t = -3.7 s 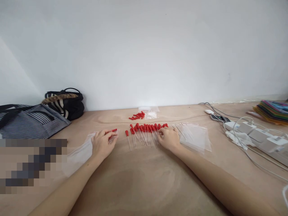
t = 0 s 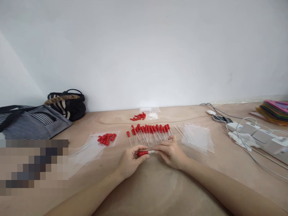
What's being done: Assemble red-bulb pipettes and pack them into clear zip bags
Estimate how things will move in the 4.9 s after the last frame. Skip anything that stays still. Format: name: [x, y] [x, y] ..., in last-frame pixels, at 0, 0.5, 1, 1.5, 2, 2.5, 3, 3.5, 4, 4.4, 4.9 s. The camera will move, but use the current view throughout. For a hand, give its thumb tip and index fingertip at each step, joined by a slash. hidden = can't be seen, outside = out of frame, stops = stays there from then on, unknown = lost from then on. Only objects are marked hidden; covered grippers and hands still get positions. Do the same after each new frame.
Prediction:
red rubber bulb: [143, 154] [150, 139] [171, 127] stops
clear pipette tube: [153, 152] [159, 141] [174, 134] [174, 137] [174, 137] hidden hidden hidden hidden hidden hidden
red rubber bulb: hidden hidden hidden hidden hidden [144, 146] [143, 145] [140, 148] [143, 151] [142, 153] [142, 154]
clear pipette tube: hidden hidden hidden hidden hidden [157, 138] [152, 145] [151, 149] [152, 151] stops
left hand: [147, 156]/[148, 149] [146, 154]/[144, 141] [142, 151]/[144, 147] [114, 136]/[112, 135] [111, 134]/[111, 135] [144, 149]/[146, 144] [145, 148]/[146, 145] [145, 149]/[145, 147] [147, 153]/[148, 150] [147, 154]/[149, 151] [148, 155]/[152, 153]
right hand: [157, 151]/[153, 151] [162, 141]/[161, 143] [174, 132]/[176, 137] [177, 130]/[181, 134] [179, 130]/[181, 132] [165, 141]/[161, 141] [160, 150]/[153, 147] [156, 154]/[151, 153] [162, 152]/[153, 151] [161, 152]/[151, 152] [160, 153]/[151, 154]

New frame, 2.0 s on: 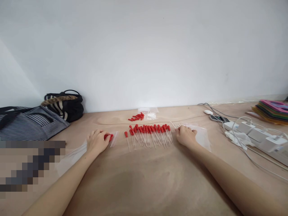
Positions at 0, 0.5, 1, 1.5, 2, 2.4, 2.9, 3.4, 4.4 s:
red rubber bulb: hidden [141, 146] [140, 145] [137, 149] [140, 152] [140, 153] [139, 155] [172, 124] [171, 127]
clear pipette tube: hidden [155, 139] [150, 146] [148, 150] [150, 151] [149, 152] [150, 152] [178, 129] [174, 137]
left hand: [109, 135]/[109, 136] [142, 150]/[144, 145] [143, 149]/[144, 145] [143, 149]/[143, 147] [145, 153]/[146, 150] [145, 155]/[146, 151] [145, 156]/[150, 153] [140, 150]/[140, 142] [107, 135]/[106, 135]
right hand: [177, 130]/[179, 132] [163, 141]/[158, 141] [158, 150]/[151, 147] [154, 154]/[149, 153] [160, 153]/[150, 152] [159, 153]/[149, 152] [158, 153]/[149, 154] [178, 130]/[178, 134] [178, 132]/[180, 135]

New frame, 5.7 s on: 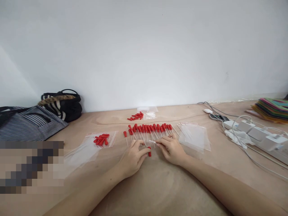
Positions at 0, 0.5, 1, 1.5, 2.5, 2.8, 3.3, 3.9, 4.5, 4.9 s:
red rubber bulb: [149, 152] [147, 155] [142, 146] [138, 149] [140, 152] [144, 150] [170, 126] [172, 128] stops
clear pipette tube: [153, 142] [156, 141] [151, 146] [149, 150] [151, 151] [154, 148] [174, 132] [175, 137] stops
left hand: [145, 154]/[151, 152] [146, 154]/[149, 156] [143, 149]/[144, 148] [144, 149]/[142, 147] [146, 156]/[145, 145] [144, 153]/[146, 147] [123, 137]/[123, 137] [105, 132]/[104, 134] [104, 134]/[107, 135] [105, 135]/[107, 135]
right hand: [159, 145]/[155, 145] [161, 143]/[157, 143] [157, 148]/[152, 146] [154, 153]/[149, 152] [154, 150]/[151, 150] [159, 147]/[157, 148] [173, 132]/[174, 136] [175, 131]/[178, 135] [179, 131]/[180, 137] [178, 127]/[177, 130]

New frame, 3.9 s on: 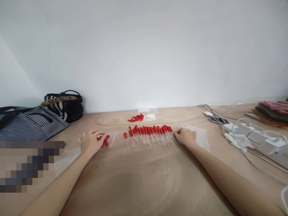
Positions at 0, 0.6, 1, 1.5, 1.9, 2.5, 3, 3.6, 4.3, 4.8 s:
red rubber bulb: hidden hidden [105, 137] [138, 150] [139, 148] [136, 149] [138, 153] [139, 155] [170, 129] [170, 129]
clear pipette tube: hidden [178, 130] [176, 126] [159, 137] [150, 145] [146, 151] [148, 153] [149, 154] [173, 136] [173, 139]
left hand: [106, 133]/[104, 135] [104, 135]/[107, 136] [105, 135]/[107, 136] [141, 151]/[141, 146] [143, 151]/[142, 147] [142, 151]/[142, 147] [142, 155]/[143, 151] [144, 156]/[144, 149] [115, 136]/[114, 135] [101, 138]/[100, 138]
right hand: [175, 133]/[177, 137] [179, 133]/[180, 139] [178, 129]/[177, 132] [163, 140]/[161, 141] [154, 150]/[150, 146] [151, 156]/[148, 159] [157, 155]/[147, 154] [154, 154]/[148, 154] [173, 133]/[172, 134] [182, 132]/[183, 133]

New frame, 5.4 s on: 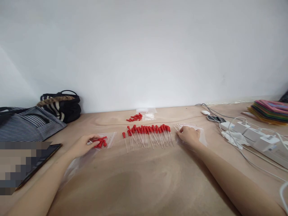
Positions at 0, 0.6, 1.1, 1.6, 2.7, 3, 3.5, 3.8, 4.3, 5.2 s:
red rubber bulb: [99, 140] [127, 141] [136, 146] [136, 145] [137, 150] [166, 126] [170, 128] stops
clear pipette tube: [177, 129] [173, 124] [149, 143] [146, 145] [147, 148] [172, 131] [172, 137] stops
red rubber bulb: hidden hidden hidden hidden hidden hidden hidden [96, 138] [133, 141] [138, 146]
clear pipette tube: hidden hidden hidden hidden hidden hidden hidden hidden [179, 129] [151, 141]
left hand: [102, 141]/[103, 139] [131, 143]/[130, 140] [140, 149]/[136, 147] [140, 148]/[138, 144] [144, 154]/[143, 150] [126, 142]/[126, 139] [102, 136]/[101, 136] [102, 138]/[101, 138] [129, 143]/[130, 141] [143, 147]/[140, 144]
right hand: [179, 132]/[180, 135] [176, 127]/[176, 128] [155, 147]/[151, 148] [151, 151]/[145, 150] [151, 152]/[148, 153] [168, 131]/[167, 133] [175, 133]/[174, 134] [179, 132]/[181, 133] [180, 132]/[183, 132] [157, 144]/[153, 144]

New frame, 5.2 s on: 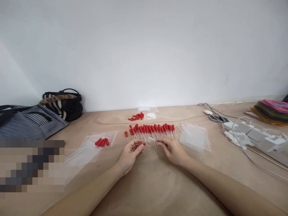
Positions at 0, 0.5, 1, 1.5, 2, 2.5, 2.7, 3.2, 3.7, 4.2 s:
red rubber bulb: [141, 145] [137, 146] [140, 151] [141, 152] [141, 153] [168, 126] [167, 126] hidden hidden hidden
clear pipette tube: [154, 140] [149, 148] [151, 150] [152, 150] [152, 150] [173, 132] [171, 134] hidden hidden hidden
red rubber bulb: hidden hidden hidden hidden hidden hidden hidden [104, 141] [134, 143] [144, 154]
left hand: [146, 146]/[143, 143] [145, 146]/[143, 143] [147, 153]/[145, 149] [148, 153]/[149, 149] [148, 155]/[147, 143] [112, 132]/[110, 134] [108, 134]/[106, 135] [110, 144]/[110, 140] [134, 143]/[136, 143] [148, 158]/[147, 150]
right hand: [160, 143]/[156, 143] [154, 152]/[150, 153] [158, 152]/[151, 152] [156, 150]/[151, 151] [158, 149]/[153, 150] [167, 131]/[167, 131] [168, 128]/[169, 130] [181, 133]/[184, 133] [182, 132]/[184, 136] [180, 130]/[185, 132]

